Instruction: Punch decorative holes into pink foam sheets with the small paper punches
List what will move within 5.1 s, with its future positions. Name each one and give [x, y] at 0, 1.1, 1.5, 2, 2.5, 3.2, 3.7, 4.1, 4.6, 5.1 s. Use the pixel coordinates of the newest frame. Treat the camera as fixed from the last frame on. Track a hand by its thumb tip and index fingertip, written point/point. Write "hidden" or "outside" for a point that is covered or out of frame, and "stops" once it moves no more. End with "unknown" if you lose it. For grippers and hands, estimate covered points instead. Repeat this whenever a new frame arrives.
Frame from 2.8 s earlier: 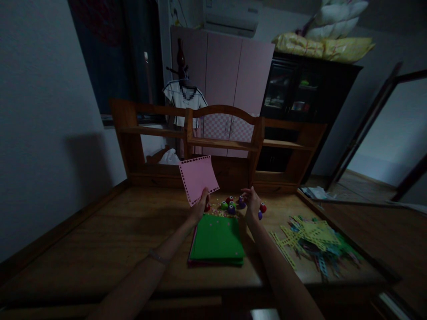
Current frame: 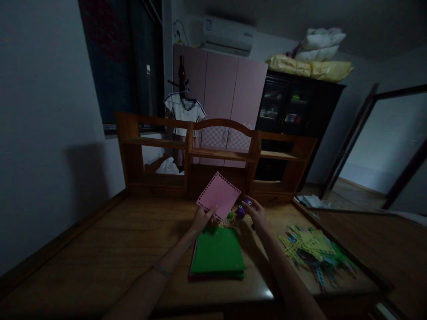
pink foam sheet with punched border: hidden [221, 198] [222, 199] [222, 199] [223, 198] [223, 199] [225, 202] [224, 203] stops
purple paper punch: [248, 204] [244, 205] [243, 205] [241, 206] [241, 207] stops
right hand: [245, 204]/[246, 198] [242, 209]/[242, 205] [242, 209]/[242, 204] [240, 211]/[240, 207] [240, 211]/[240, 206] [239, 211]/[239, 206] [239, 211]/[239, 207] [238, 212]/[238, 208] stops

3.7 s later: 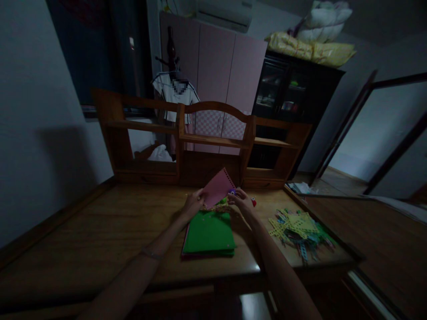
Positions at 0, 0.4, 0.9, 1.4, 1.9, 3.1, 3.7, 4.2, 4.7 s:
pink foam sheet with punched border: [218, 188] [216, 189] [217, 190] [216, 192] [218, 194] [215, 183] [220, 188] [222, 197] [223, 202]
left hand: [207, 194]/[210, 191] [206, 193]/[208, 193] [207, 194]/[209, 193] [207, 193]/[210, 194] [209, 195]/[211, 196] [212, 197]/[211, 206] [213, 199]/[213, 207] [213, 203]/[215, 203] [212, 203]/[214, 205]

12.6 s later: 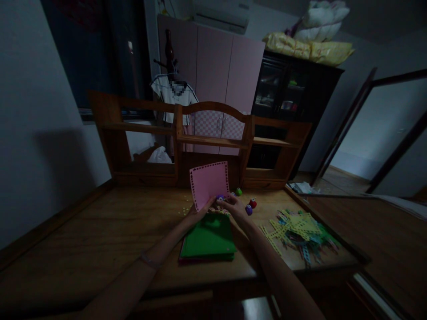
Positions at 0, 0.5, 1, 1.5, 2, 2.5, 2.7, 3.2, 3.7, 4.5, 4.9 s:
left hand: [216, 199]/[217, 200] [216, 198]/[217, 201] [216, 202]/[215, 200] [214, 198]/[215, 200] [211, 195]/[213, 197] [211, 195]/[212, 199] [211, 195]/[212, 198] [208, 193]/[209, 194] [207, 192]/[208, 199] [209, 193]/[211, 194] [211, 194]/[212, 195]
right hand: [220, 203]/[219, 196] [220, 203]/[220, 197] [220, 202]/[220, 200] [222, 200]/[223, 203] [218, 204]/[216, 200] [217, 204]/[215, 200] [217, 203]/[216, 201] [227, 193]/[224, 199] [221, 200]/[222, 197] stops

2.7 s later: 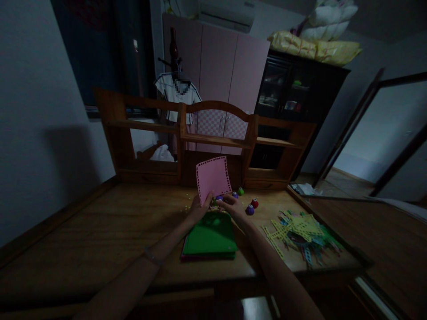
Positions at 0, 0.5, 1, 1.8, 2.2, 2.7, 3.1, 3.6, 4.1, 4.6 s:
right hand: [220, 202]/[218, 200] [230, 193]/[226, 198] [223, 199]/[224, 196] [219, 203]/[220, 196] [222, 201]/[222, 196] stops

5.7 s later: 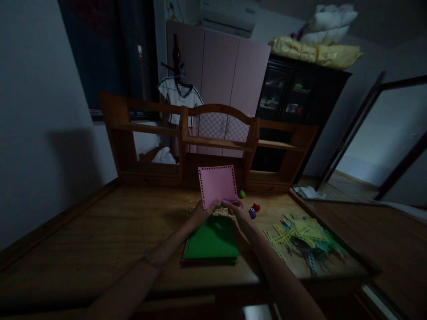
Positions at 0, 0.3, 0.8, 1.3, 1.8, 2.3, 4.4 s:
purple paper punch: [226, 203] [224, 203] [223, 201] [228, 199] [230, 196] [231, 196] [221, 182]
left hand: [219, 201]/[220, 200] [216, 199]/[217, 204] [213, 196]/[214, 201] stops
right hand: [227, 201]/[227, 206] [224, 204]/[222, 203] [227, 198]/[222, 200] [233, 195]/[228, 196] [231, 199]/[231, 196] [231, 200]/[231, 194] [218, 196]/[220, 175]

